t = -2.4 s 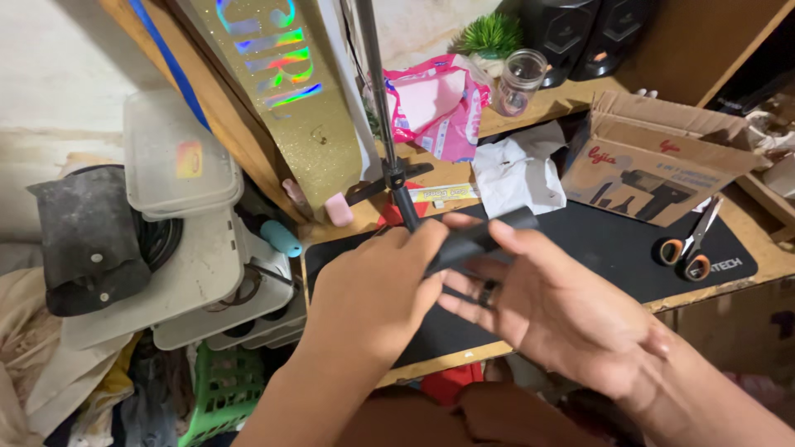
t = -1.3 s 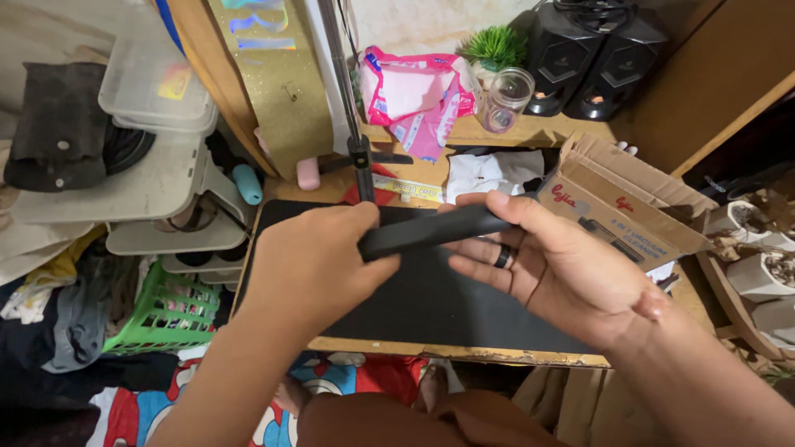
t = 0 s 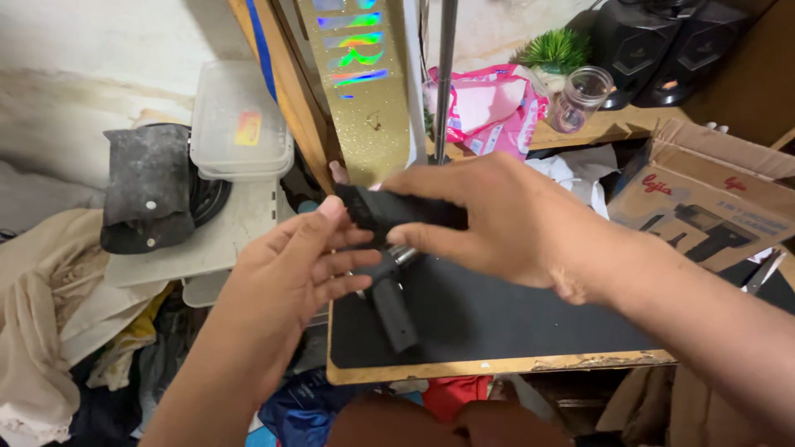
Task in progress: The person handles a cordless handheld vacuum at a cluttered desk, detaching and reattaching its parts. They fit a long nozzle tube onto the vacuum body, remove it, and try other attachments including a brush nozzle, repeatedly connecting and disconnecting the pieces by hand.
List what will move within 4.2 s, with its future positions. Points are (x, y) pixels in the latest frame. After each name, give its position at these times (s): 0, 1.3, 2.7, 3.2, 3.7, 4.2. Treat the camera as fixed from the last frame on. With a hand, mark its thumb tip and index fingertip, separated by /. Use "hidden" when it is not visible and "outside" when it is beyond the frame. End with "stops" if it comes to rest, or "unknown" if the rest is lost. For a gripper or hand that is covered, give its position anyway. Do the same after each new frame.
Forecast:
long black crevice nozzle tube: (429, 214) (536, 203) (611, 271) (533, 265) (480, 224) (434, 283)
small black brush nozzle: (355, 207) (353, 221) (438, 272) (387, 274) (323, 271) (328, 238)
left hand: (330, 211)/(358, 226) (341, 211)/(357, 196) (436, 262)/(443, 248) (379, 260)/(400, 247) (317, 260)/(340, 251) (330, 226)/(351, 231)
right hand: (398, 237)/(391, 181) (566, 151)/(529, 155) (601, 191)/(533, 202) (540, 196)/(495, 202) (498, 176)/(453, 185) (418, 264)/(387, 243)

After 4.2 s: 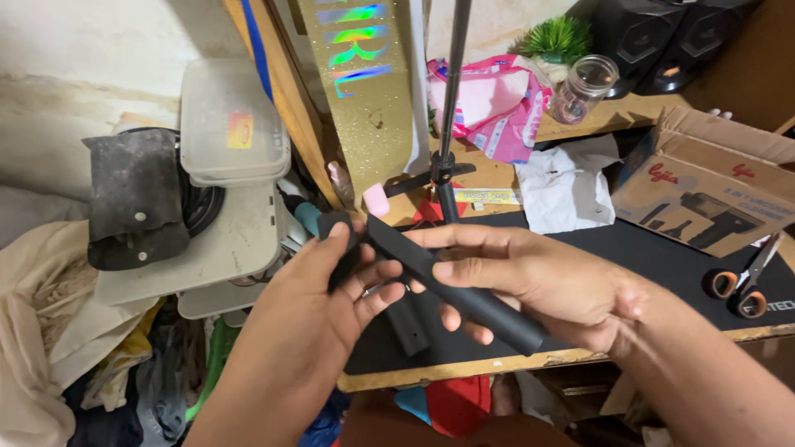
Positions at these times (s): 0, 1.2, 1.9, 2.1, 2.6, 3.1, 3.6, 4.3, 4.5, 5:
long black crevice nozzle tube: (453, 288) (536, 229) (552, 218) (537, 226) (454, 241) (477, 248) (525, 244) (623, 161) (604, 157) (522, 250)
small black brush nozzle: (339, 246) (435, 252) (429, 217) (418, 228) (346, 265) (359, 227) (405, 213) (476, 269) (471, 268) (438, 260)
left hand: (341, 234)/(362, 237) (459, 241)/(462, 247) (454, 201)/(447, 201) (449, 205)/(446, 212) (361, 245)/(380, 256) (382, 211)/(390, 216) (427, 199)/(429, 205) (486, 246)/(494, 258) (483, 255)/(490, 266) (419, 217)/(437, 201)
right hand: (438, 270)/(400, 247) (632, 196)/(579, 198) (645, 201)/(616, 237) (623, 195)/(587, 231) (533, 230)/(512, 219) (551, 230)/(540, 288) (607, 227)/(581, 293) (660, 225)/(636, 237) (650, 219)/(633, 215) (606, 232)/(591, 298)

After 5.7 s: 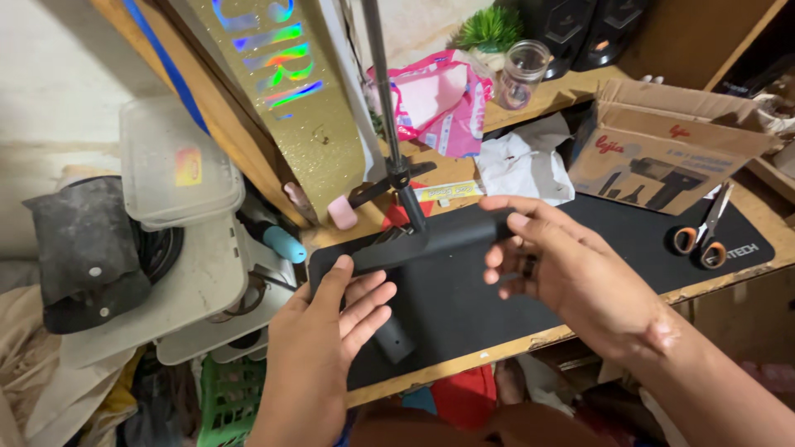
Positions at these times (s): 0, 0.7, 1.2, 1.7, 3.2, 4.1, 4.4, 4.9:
long black crevice nozzle tube: (429, 241) (384, 246) (448, 218) (518, 176) (475, 209) (442, 232) (478, 208) (533, 216)
small black brush nozzle: (324, 276) (302, 267) (356, 264) hidden hidden hidden hidden hidden
left hand: (341, 257)/(357, 272) (313, 257)/(334, 260) (370, 258)/(377, 265) (465, 201)/(481, 211) (399, 146)/(486, 116) (470, 163)/(498, 163) (477, 156)/(495, 158) (419, 211)/(423, 210)
right hand: (520, 221)/(483, 214) (501, 207)/(490, 249) (499, 193)/(480, 193) (492, 201)/(486, 141) (414, 287)/(374, 215) (646, 217)/(566, 199) (641, 168)/(581, 161) (539, 243)/(499, 216)

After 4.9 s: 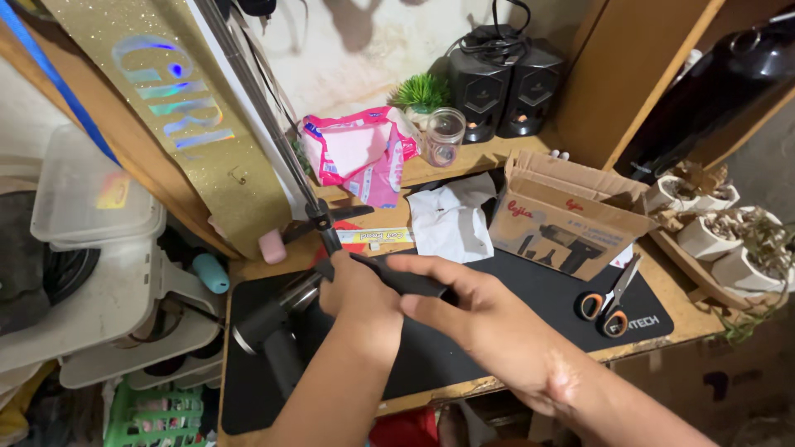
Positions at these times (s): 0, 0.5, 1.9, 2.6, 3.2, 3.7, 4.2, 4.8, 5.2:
long black crevice nozzle tube: (400, 278) (452, 286) (482, 300) (463, 295) (463, 295) (463, 295) (463, 295) (436, 301) (402, 290)
small black brush nozzle: hidden hidden (345, 353) (355, 329) (370, 318) (353, 351) (344, 318) (346, 318) (336, 314)
left hand: (341, 255)/(350, 253) (369, 260)/(376, 262) (344, 328)/(350, 333) (352, 309)/(365, 307) (372, 336)/(381, 330) (347, 335)/(358, 338) (330, 303)/(334, 314) (331, 304)/(343, 312) (320, 300)/(327, 305)
right hand: (409, 304)/(387, 271) (491, 286)/(471, 307) (497, 325)/(508, 335) (517, 312)/(504, 319) (390, 299)/(377, 308) (375, 317)/(357, 320) (471, 327)/(482, 310) (464, 358)/(476, 335) (454, 339)/(463, 322)

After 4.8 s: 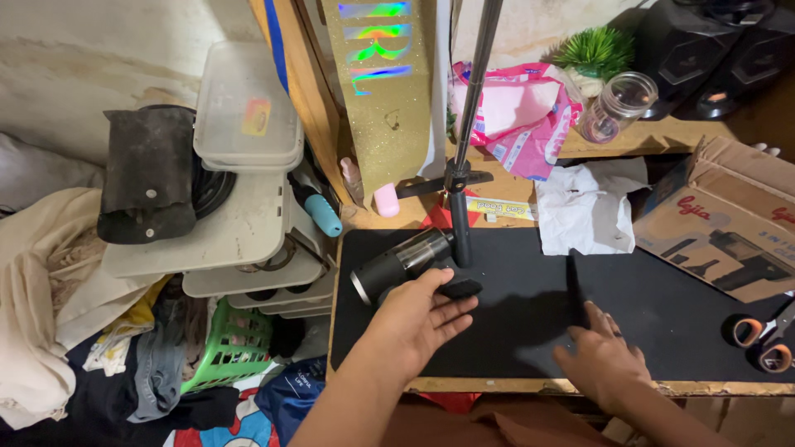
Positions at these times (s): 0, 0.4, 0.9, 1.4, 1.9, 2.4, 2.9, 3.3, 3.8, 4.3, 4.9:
long black crevice nozzle tube: (575, 293) (639, 351) stops
small black brush nozzle: (460, 288) (452, 283) (428, 247) (501, 253) (565, 249) (575, 268) (558, 267) (529, 280) (529, 297) (472, 272) (472, 276)
left hand: (447, 272)/(455, 282) (439, 266)/(442, 272) (435, 252)/(424, 218) (507, 265)/(495, 201) (572, 263)/(552, 201) (591, 274)/(563, 226) (569, 288)/(538, 235) (551, 300)/(521, 221) (548, 315)/(534, 226) (485, 283)/(466, 215) (501, 291)/(465, 227)
right hand: (558, 350)/(570, 329) (555, 330)/(564, 314) (476, 231)/(446, 268) (519, 243)/(495, 257) (620, 227)/(592, 239) (629, 253)/(588, 276) (682, 214)/(595, 227) (613, 243)/(558, 256) (548, 253)/(501, 267) (529, 243)/(474, 256) (663, 209)/(549, 187)

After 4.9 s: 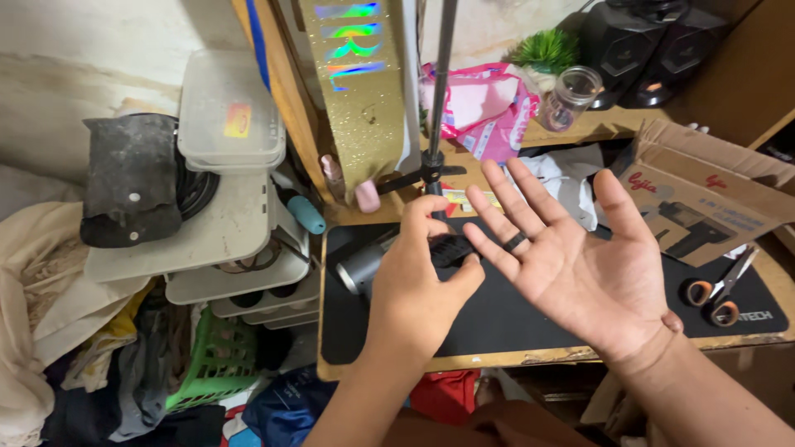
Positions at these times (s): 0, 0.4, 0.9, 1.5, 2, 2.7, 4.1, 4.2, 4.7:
small black brush nozzle: (451, 250) (535, 231) (578, 232) (525, 258) (534, 245) (511, 248) (528, 230) (514, 251) (484, 308)
left hand: (478, 261)/(441, 205) (556, 238)/(516, 176) (578, 245)/(540, 192) (552, 265)/(510, 214) (564, 251)/(525, 191) (530, 245)/(509, 196) (532, 250)/(512, 245) (515, 265)/(499, 264) (482, 319)/(480, 324)
right hand: (608, 170)/(512, 159) (587, 207)/(546, 231) (635, 193)/(563, 198) (648, 177)/(567, 178) (562, 225)/(515, 240) (531, 231)/(482, 245) (640, 211)/(571, 225) (638, 225)/(573, 238) (691, 285)/(644, 280)

